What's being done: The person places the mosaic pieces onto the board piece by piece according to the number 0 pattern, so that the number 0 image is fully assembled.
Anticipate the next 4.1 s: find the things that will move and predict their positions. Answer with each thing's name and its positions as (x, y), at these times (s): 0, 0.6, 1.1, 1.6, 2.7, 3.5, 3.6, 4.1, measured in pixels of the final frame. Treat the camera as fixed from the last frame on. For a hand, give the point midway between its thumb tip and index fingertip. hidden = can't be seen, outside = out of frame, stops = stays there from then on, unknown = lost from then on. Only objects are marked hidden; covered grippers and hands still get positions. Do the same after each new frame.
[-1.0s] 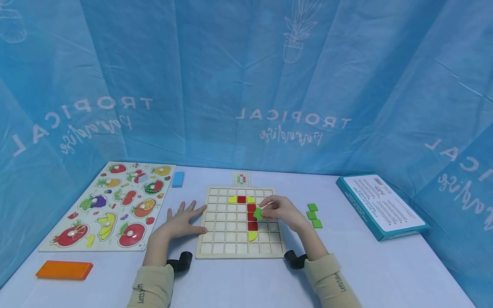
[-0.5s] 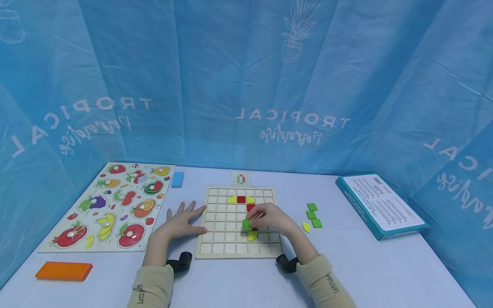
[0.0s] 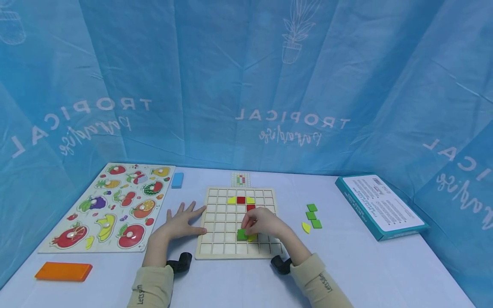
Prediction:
right hand: (239, 230) (238, 232) (238, 233) (246, 223) (277, 216) (292, 219) (295, 221) (299, 227)

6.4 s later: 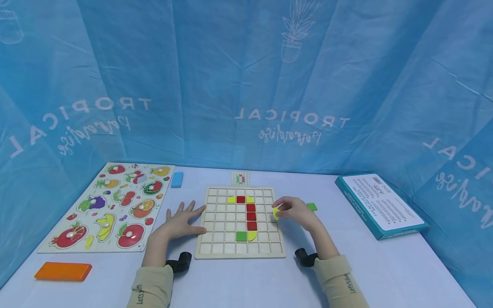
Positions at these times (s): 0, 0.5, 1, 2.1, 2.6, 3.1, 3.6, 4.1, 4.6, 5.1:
yellow quarter-circle tile: (276, 213) (267, 212) (257, 213) (230, 233) stops
right hand: (269, 210) (260, 209) (250, 210) (227, 230) (225, 232) (226, 232) (229, 227) (239, 216) (255, 207) (273, 199)

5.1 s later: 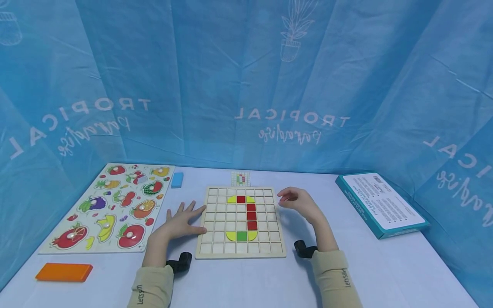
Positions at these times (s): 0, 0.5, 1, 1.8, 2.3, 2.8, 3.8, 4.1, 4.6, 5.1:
green square tile: (312, 206) (312, 206) (312, 206) (309, 212) (305, 204) (303, 198) (295, 195) (290, 195) (272, 195) (252, 194)
right hand: (273, 199) (289, 194) (300, 196) (300, 209) (300, 200) (298, 195) (291, 192) (286, 191) (268, 192) (246, 191)

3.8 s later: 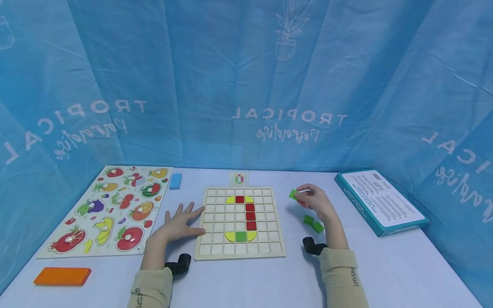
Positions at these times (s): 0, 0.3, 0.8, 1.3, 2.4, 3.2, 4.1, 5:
green square tile: (293, 194) (288, 194) (270, 194) (250, 194) (230, 206) stops
right hand: (290, 191) (285, 191) (267, 191) (244, 191) (227, 204) (230, 206) (241, 198) (265, 196)

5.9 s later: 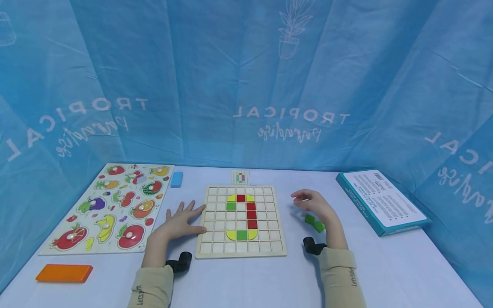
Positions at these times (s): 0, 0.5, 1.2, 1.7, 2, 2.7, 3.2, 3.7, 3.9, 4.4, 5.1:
green square tile: (310, 219) (310, 219) (310, 218) (311, 213) (307, 207) (294, 200) (286, 197) (278, 198) (274, 199) (259, 198) (233, 209)
right hand: (287, 199) (295, 206) (300, 215) (301, 212) (299, 204) (288, 194) (281, 192) (274, 194) (269, 195) (254, 195) (230, 205)

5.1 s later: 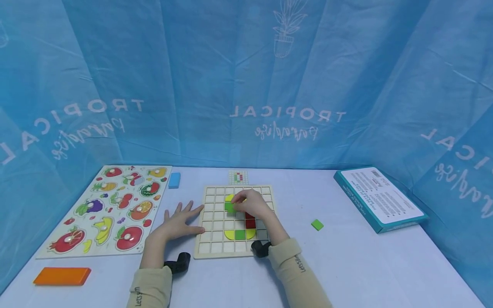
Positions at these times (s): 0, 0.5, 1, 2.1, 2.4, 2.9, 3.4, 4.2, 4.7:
right hand: (228, 204) (226, 211) (226, 213) (250, 199) (258, 199) (272, 198) (289, 201) (305, 210) (307, 220)

